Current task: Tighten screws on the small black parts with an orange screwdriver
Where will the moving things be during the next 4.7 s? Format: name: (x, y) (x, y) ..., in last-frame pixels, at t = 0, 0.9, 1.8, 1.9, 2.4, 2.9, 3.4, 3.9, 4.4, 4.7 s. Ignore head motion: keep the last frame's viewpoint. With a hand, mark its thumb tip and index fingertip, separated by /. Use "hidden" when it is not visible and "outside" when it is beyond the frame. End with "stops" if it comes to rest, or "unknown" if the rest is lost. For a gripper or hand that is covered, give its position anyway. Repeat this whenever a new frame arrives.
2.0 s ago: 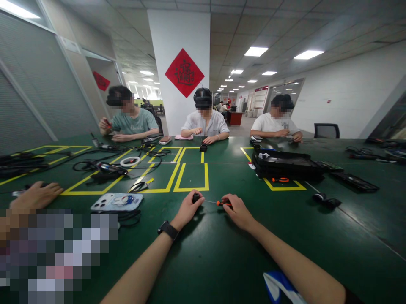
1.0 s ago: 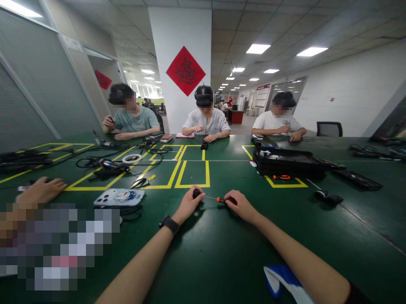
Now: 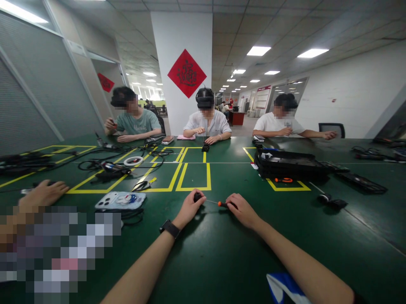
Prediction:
right hand: (229, 204)/(227, 206) (228, 212)/(226, 205) (229, 211)/(227, 207) (229, 212)/(227, 206) (228, 208)/(228, 205) (229, 204)/(227, 205) (224, 212)/(222, 202) (227, 210)/(224, 207) (228, 203)/(226, 207) (225, 212)/(225, 203)

